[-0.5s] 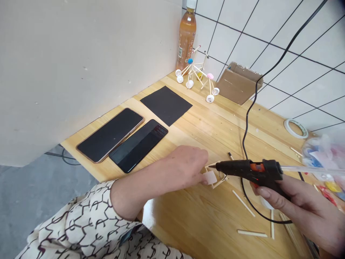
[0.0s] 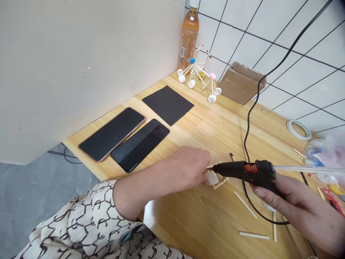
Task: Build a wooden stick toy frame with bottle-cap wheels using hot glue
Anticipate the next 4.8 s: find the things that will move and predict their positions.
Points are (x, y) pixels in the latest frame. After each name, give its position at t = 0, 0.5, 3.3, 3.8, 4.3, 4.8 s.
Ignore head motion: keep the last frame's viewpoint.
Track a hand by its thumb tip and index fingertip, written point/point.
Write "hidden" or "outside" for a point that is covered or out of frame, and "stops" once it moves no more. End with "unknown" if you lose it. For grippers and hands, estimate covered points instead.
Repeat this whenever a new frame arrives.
black hot glue gun: (248, 172) (249, 171) hidden (278, 132) (287, 142) (287, 142)
wooden stick frame with white seat: (218, 178) (218, 178) (226, 179) (226, 182) stops
left hand: (210, 179)/(201, 170) (211, 179)/(202, 169) (216, 185)/(207, 171) (214, 162)/(208, 168) (295, 210)/(262, 205) (329, 218)/(338, 243)

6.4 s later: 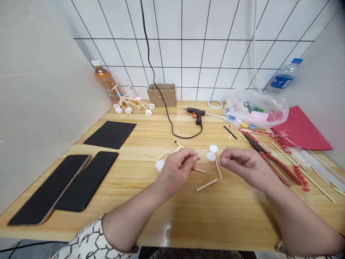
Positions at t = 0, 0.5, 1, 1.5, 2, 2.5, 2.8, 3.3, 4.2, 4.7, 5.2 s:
short wooden stick: (202, 154) (197, 151) (197, 150) (191, 146) (192, 152) (202, 166) (195, 166) (200, 173) stops
short wooden stick: (206, 185) (206, 185) (204, 186) (199, 179) (201, 186) (199, 190) (207, 168) (200, 171) stops
left hand: (198, 157)/(199, 164) (195, 155)/(196, 160) (197, 155)/(196, 160) (189, 152)/(189, 156) (189, 157)/(189, 162) (196, 167)/(198, 171) (199, 166)/(196, 170) (201, 175)/(203, 180) (201, 177)/(207, 180) stops
right hand: (219, 160)/(224, 169) (214, 181)/(212, 182) (210, 182)/(210, 188) (205, 179)/(206, 185) (221, 158)/(222, 163) (207, 189)/(208, 195) (208, 168)/(210, 176) (201, 176)/(205, 180) (203, 173)/(201, 174) stops

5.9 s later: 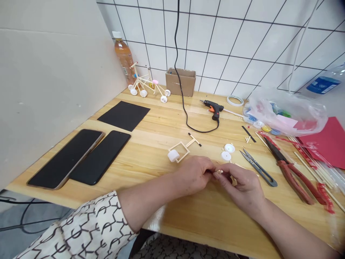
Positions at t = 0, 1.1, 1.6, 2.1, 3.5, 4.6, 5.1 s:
short wooden stick: (218, 172) (230, 166) (228, 167) (226, 167) (214, 160) (214, 165) (218, 158)
short wooden stick: (220, 172) (231, 168) (228, 169) (227, 169) (217, 186) stops
short wooden stick: hidden hidden hidden hidden (219, 156) (216, 166) (219, 160)
left hand: (214, 175)/(223, 177) (226, 179)/(231, 178) (226, 180)/(229, 180) (222, 173)/(221, 182) (215, 162)/(215, 165) (210, 170)/(215, 169) (210, 166)/(215, 164)
right hand: (217, 173)/(214, 174) (238, 158)/(240, 164) (237, 161)/(238, 166) (228, 166)/(228, 170) (215, 160)/(220, 165) (211, 167)/(209, 172) (211, 162)/(215, 168)

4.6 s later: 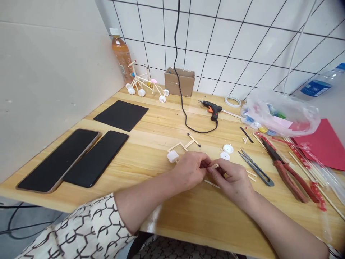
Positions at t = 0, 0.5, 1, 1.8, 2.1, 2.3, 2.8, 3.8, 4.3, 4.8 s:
short wooden stick: (213, 166) (217, 159) (224, 160) (227, 163) (227, 164) (228, 163) (226, 165) (214, 154) (215, 158) (216, 161)
short wooden stick: (215, 167) (218, 161) (225, 161) (234, 164) (235, 164) (237, 164) (235, 166) (240, 166) (252, 170) (243, 168)
left hand: (209, 170)/(214, 169) (209, 167)/(215, 165) (219, 172)/(219, 174) (221, 175)/(221, 176) (221, 175)/(223, 174) (220, 176)/(224, 180) (220, 177)/(222, 179) (216, 160)/(212, 162) (214, 164)/(212, 166) (209, 167)/(209, 171)
right hand: (210, 167)/(209, 173) (211, 163)/(214, 169) (223, 157)/(226, 161) (225, 163)/(227, 168) (226, 161)/(229, 170) (228, 161)/(232, 169) (225, 164)/(230, 171) (233, 159)/(232, 173) (239, 165)/(249, 176) (238, 174)/(251, 184)

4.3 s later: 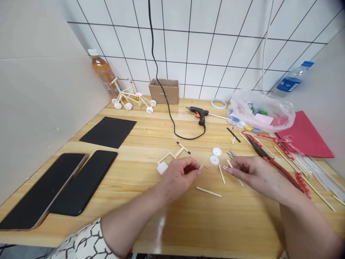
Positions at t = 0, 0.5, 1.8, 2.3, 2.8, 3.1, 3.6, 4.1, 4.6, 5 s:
short wooden stick: (202, 165) (204, 167) (197, 166) (204, 171) (208, 175) (206, 177) (211, 170) stops
short wooden stick: hidden hidden (205, 177) (206, 169) (209, 174) (206, 177) (211, 170) stops
left hand: (201, 171)/(200, 174) (198, 174)/(198, 178) (199, 169)/(197, 171) (205, 178)/(208, 180) (197, 180)/(205, 177) (197, 180)/(205, 177) (205, 184)/(209, 187) (209, 185)/(215, 187) (209, 184)/(208, 189) (206, 181)/(203, 190)
right hand: (225, 168)/(237, 178) (227, 177)/(240, 185) (211, 181)/(214, 188) (204, 174)/(208, 179) (207, 177)/(204, 179) (204, 177)/(201, 180) (209, 167)/(212, 173) (211, 168)/(215, 171) (209, 170)/(213, 175) (209, 171)/(208, 176)

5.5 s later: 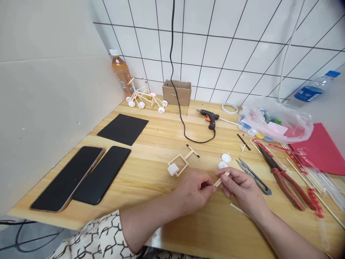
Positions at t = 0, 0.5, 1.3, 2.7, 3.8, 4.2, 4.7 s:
short wooden stick: (221, 179) (215, 189) (210, 192) (205, 188) (221, 183) (214, 177) (215, 175)
short wooden stick: (223, 181) (218, 189) (225, 205) stops
left hand: (216, 189)/(211, 197) (211, 195)/(206, 204) (209, 198)/(200, 198) (204, 179)/(203, 177) (213, 183)/(214, 187) (204, 179)/(206, 182) (207, 180)/(208, 182)
right hand: (221, 176)/(218, 179) (216, 183)/(219, 187) (219, 186)/(213, 187) (213, 188)/(213, 193) (242, 161)/(239, 163) (249, 176)/(251, 181) (248, 186)/(250, 195)

